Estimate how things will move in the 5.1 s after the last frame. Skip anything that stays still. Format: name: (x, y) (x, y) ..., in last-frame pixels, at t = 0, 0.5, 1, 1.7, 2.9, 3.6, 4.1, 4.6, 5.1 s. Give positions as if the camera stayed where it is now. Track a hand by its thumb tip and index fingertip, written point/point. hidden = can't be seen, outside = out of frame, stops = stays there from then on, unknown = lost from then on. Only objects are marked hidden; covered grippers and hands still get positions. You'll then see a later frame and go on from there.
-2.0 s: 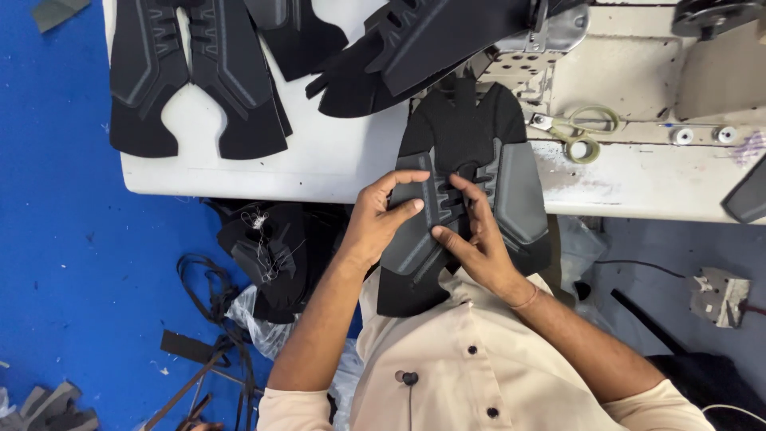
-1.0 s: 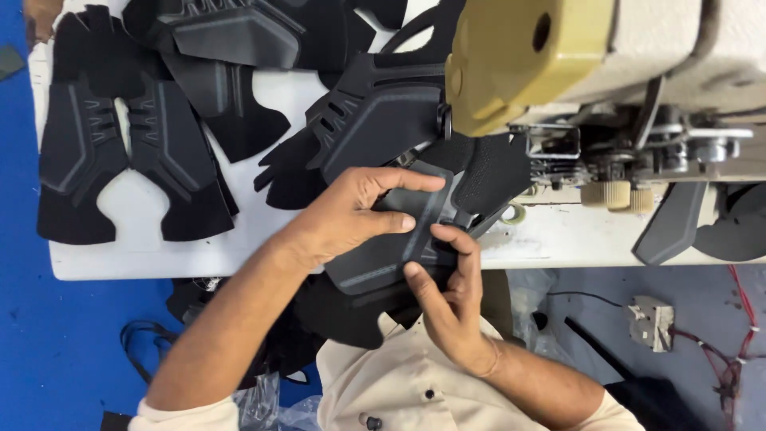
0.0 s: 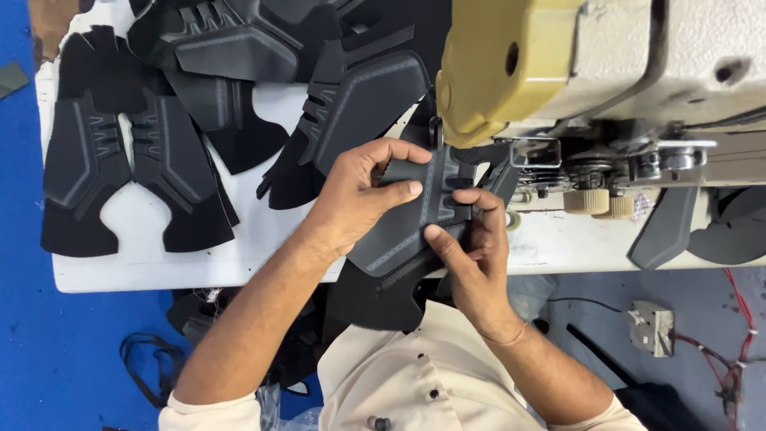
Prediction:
black shoe upper with grey panels: (415, 215) (442, 204) (448, 176) (434, 147) (449, 147) (431, 123) (403, 102) (379, 126) (393, 137)
left hand: (419, 190)/(428, 161) (432, 202)/(431, 168) (432, 198)/(442, 149) (427, 152)/(432, 98) (429, 188)/(435, 118) (433, 165)/(434, 82) (428, 150)/(399, 69) (429, 170)/(399, 124) (477, 231)/(434, 174)
right hand: (430, 233)/(456, 199) (456, 214)/(483, 177) (465, 198)/(495, 150) (456, 183)/(509, 137) (485, 240)/(500, 198) (483, 216)/(499, 180) (489, 178)/(503, 150) (508, 162)/(518, 153) (541, 186)/(549, 168)

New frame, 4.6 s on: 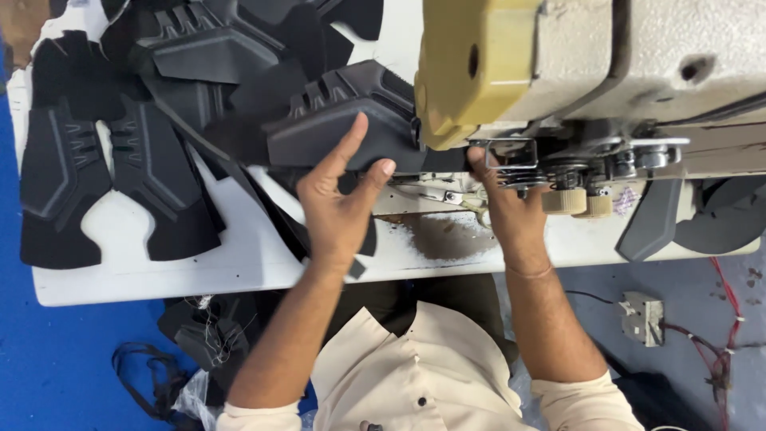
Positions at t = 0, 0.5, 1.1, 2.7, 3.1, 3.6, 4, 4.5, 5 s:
black shoe upper with grey panels: (275, 210) (275, 210) (313, 237) outside outside stops
black shoe upper with grey panels: (108, 153) (108, 153) (108, 153) (108, 153) (127, 132) (211, 166) (281, 194) (374, 231) (353, 239)
grey side panel piece: (651, 220) (651, 220) (651, 220) (651, 220) (651, 220) (678, 221) (692, 223) (567, 214) (496, 188)
scissors with pale green handles: (461, 198) (461, 198) (474, 258) (449, 224) (456, 192) (470, 184) stops
left hand: (392, 165)/(363, 119) (440, 226)/(396, 169) (333, 241)/(268, 214) (277, 110)/(300, 80) (107, 142)/(68, 123) unknown
right hand: (478, 157)/(489, 149) (511, 182)/(520, 164) (503, 283)/(497, 277) (476, 245)/(476, 227) (486, 215)/(485, 191) (667, 242)/(706, 237) (706, 238)/(717, 243) (569, 235)/(579, 245) (498, 211)/(504, 212)

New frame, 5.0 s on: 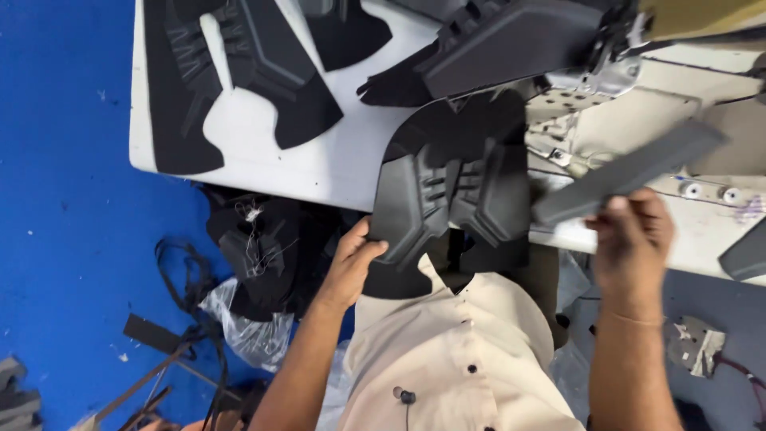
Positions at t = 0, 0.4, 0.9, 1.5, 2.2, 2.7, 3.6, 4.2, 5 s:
black shoe upper with grey panels: (452, 189) (297, 152) outside outside stops
black shoe upper with grey panels: (227, 72) (227, 72) (227, 72) (244, 88) (441, 220) (438, 210) (434, 210) (436, 208) (437, 221)
grey side panel piece: (628, 174) (742, 215) (735, 217) (736, 228) (672, 237) (382, 235) (377, 230) (376, 234) (377, 245)
left hand: (385, 244)/(392, 221) (238, 251)/(257, 228) outside (216, 120)/(185, 89) (387, 248)/(395, 236) (358, 242)/(393, 236) (384, 261)/(382, 229) (391, 268)/(389, 235) (386, 277)/(365, 222)
right hand: (617, 202)/(624, 204) (715, 246)/(715, 260) (716, 241)/(722, 249) (723, 257)/(720, 259) (691, 266)/(698, 272) (415, 245)/(413, 235) (570, 209)/(564, 198) (408, 249)/(420, 183) (418, 270)/(432, 212)

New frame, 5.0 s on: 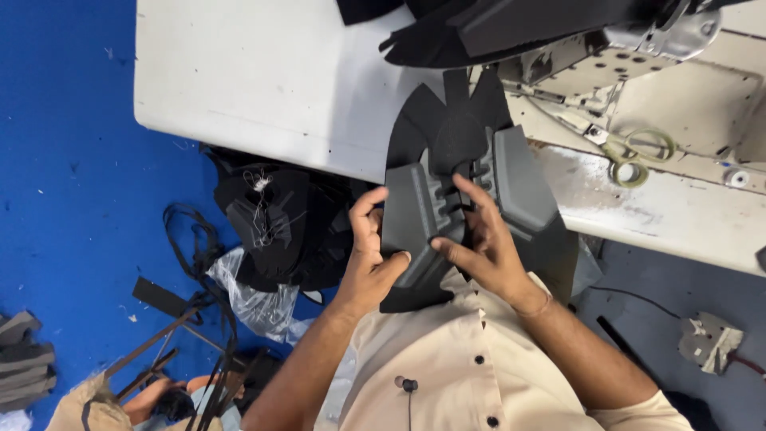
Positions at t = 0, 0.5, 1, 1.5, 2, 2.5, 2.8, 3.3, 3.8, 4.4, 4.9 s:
black shoe upper with grey panels: (464, 194) (559, 199) (682, 107) (702, 31) (729, 15) (746, 5) outside outside outside outside outside
grey side panel piece: (407, 221) (503, 226) (635, 100) (667, 20) (697, 13) outside outside outside outside outside outside
left hand: (405, 253)/(385, 192) (503, 231)/(518, 187) (643, 115)/(706, 63) (664, 48)/outside (688, 30)/outside (699, 9)/outside outside (659, 48)/outside outside outside (685, 44)/outside
right hand: (440, 247)/(460, 183) (508, 267)/(541, 212) (598, 170)/(643, 133) (623, 106)/(678, 70) (679, 82)/(744, 32) (704, 54)/outside (718, 45)/outside (720, 46)/outside (711, 36)/outside (675, 108)/outside (670, 143)/(712, 107)

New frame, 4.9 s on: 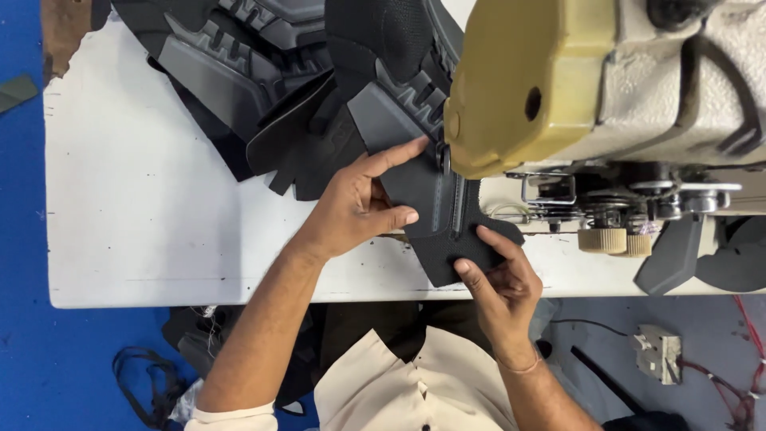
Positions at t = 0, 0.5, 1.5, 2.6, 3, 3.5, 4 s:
black shoe upper with grey panels: (299, 138) (299, 138) (299, 138) (299, 138) (305, 256) (295, 272) (127, 283)
black shoe upper with grey panels: (419, 162) (415, 138) (340, 116) (381, 104) stops
grey side panel piece: (401, 156) (398, 131) (356, 161) (370, 151) stops
scissors with pale green handles: (502, 227) (502, 227) (502, 227) (502, 227) (474, 246) (362, 230) (398, 250)
left hand: (415, 219)/(421, 143) (419, 180)/(417, 105) (398, 184)/(366, 147) (304, 170)/(220, 149) (286, 220)/(254, 191) (291, 231)/(216, 202) (125, 284)/(124, 289)
right hand: (462, 264)/(483, 230) (469, 229)/(485, 200) (496, 174)/(518, 153) (539, 264)/(538, 239) (499, 266)/(504, 251) (369, 276)/(390, 241) (417, 275)/(416, 251)

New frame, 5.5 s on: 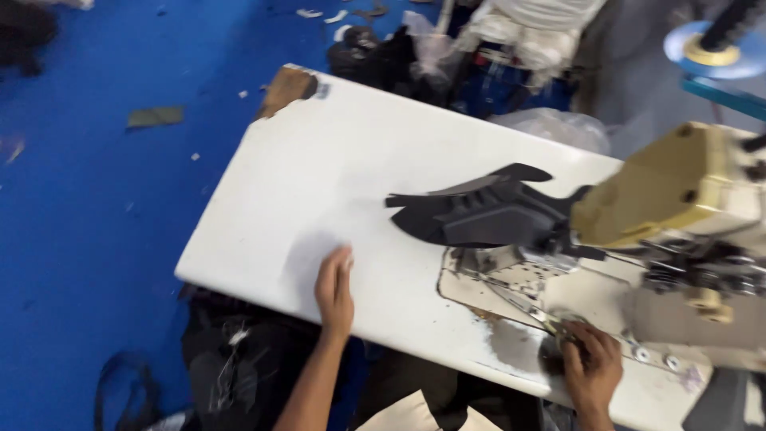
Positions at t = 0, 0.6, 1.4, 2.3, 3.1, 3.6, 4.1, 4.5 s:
tangle of white thread: (236, 353) (236, 353) (236, 353) outside hidden hidden hidden hidden
left hand: (345, 265)/(348, 252) outside (283, 420)/(280, 427) outside outside (167, 407)/(157, 410) outside outside
right hand: (567, 344)/(568, 326) (302, 340)/(270, 300) (282, 322)/(247, 270) (285, 299)/(238, 253) (260, 309)/(201, 275) (252, 317)/(206, 272) (270, 314)/(211, 316) (278, 309)/(226, 295)

